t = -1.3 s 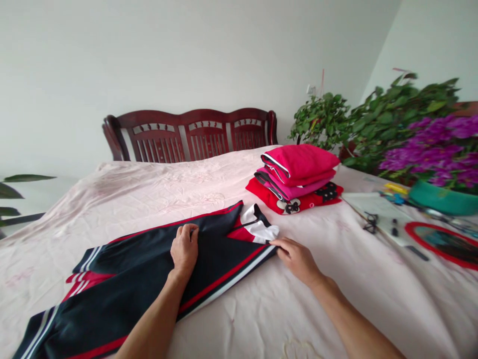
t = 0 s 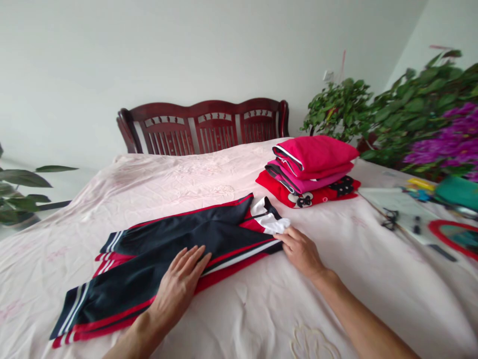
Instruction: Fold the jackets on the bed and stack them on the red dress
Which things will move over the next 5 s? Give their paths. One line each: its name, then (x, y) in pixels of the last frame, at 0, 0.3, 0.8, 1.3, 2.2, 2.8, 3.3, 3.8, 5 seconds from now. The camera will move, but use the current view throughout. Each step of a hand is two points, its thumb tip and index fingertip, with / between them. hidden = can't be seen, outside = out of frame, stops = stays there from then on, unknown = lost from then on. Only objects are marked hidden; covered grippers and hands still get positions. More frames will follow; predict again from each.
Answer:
left hand: (195, 272)/(213, 256) (184, 283)/(208, 264) (195, 291)/(204, 264) (190, 292)/(195, 263) (190, 293)/(194, 262) (104, 276)/(90, 272) (95, 274)/(88, 275) (102, 269)/(103, 280) (102, 257)/(113, 260)
right hand: (287, 241)/(272, 235) (296, 247)/(278, 241) (240, 257)/(229, 239) (247, 227)/(242, 224) (205, 242)/(203, 227) (208, 243)/(206, 228) (208, 243)/(205, 229) (208, 243)/(205, 228) (191, 243)/(185, 228)

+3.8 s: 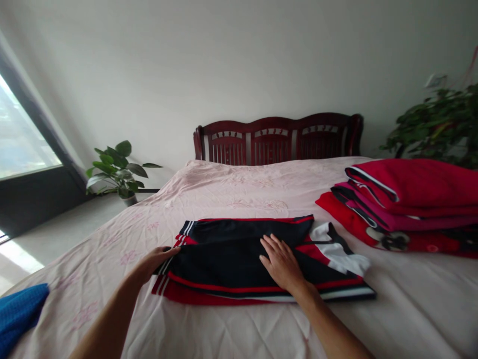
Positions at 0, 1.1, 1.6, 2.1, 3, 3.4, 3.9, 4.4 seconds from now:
red and navy track jacket: (252, 259) (253, 261) (280, 258) (288, 258) (286, 261) (279, 261) stops
left hand: (183, 248)/(180, 257) (186, 239)/(189, 243) (249, 234)/(247, 216) (271, 241)/(268, 227) (236, 302)/(250, 290) (235, 300)/(245, 303) (232, 303)/(241, 309) (244, 304)/(248, 309)
right hand: (263, 255)/(260, 240) (252, 250)/(246, 234) (246, 217)/(229, 217) unknown

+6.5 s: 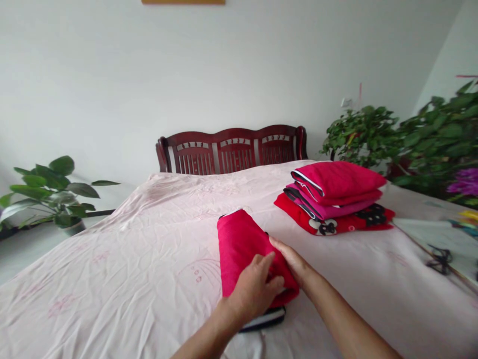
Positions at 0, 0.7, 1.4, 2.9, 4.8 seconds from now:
red and navy track jacket: (252, 259) (265, 269) (265, 269) (271, 281) hidden
left hand: (281, 280)/(282, 261) (287, 311)/(283, 276) (303, 348)/(303, 302) (247, 268)/(255, 266) (238, 272)/(239, 265)
right hand: (268, 237)/(257, 236) (266, 240)/(260, 227) (239, 227)/(241, 219) (295, 275)/(279, 270) unknown

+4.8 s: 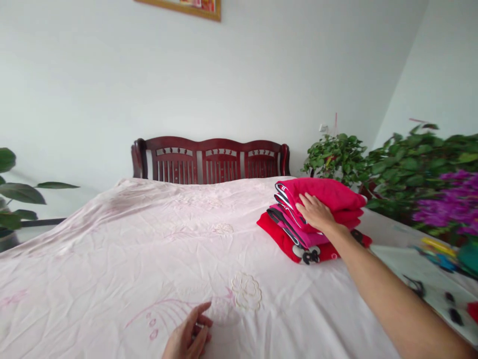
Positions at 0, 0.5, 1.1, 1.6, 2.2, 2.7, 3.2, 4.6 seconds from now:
left hand: (209, 321)/(211, 307) (205, 330)/(214, 308) (150, 357)/(159, 319) (139, 357)/(148, 321) stops

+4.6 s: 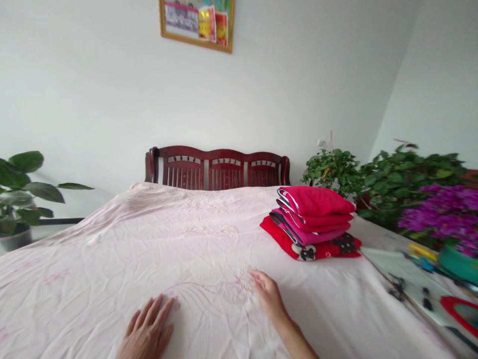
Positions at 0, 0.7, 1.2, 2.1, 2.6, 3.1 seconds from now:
red and navy track jacket: (315, 200) (314, 200) (295, 224) (241, 293) (241, 292) (239, 296)
left hand: (165, 325)/(171, 301) (165, 326)/(172, 301) (167, 323)/(173, 300) (161, 314)/(169, 296) (164, 303)/(173, 285) (180, 331)/(183, 297)
right hand: (254, 280)/(248, 270) (318, 202)/(318, 205) unknown

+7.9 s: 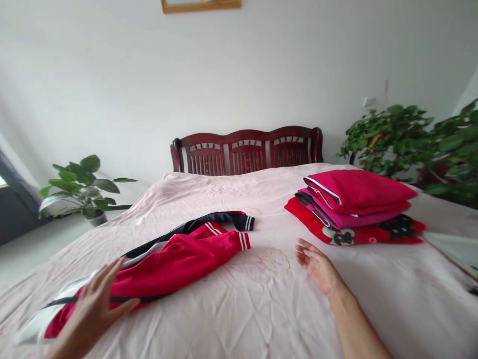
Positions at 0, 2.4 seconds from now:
red and navy track jacket: (153, 269) (101, 262)
left hand: (134, 293)/(126, 255) (98, 292)/(102, 266)
right hand: (302, 251)/(300, 241) (291, 251)/(289, 243)

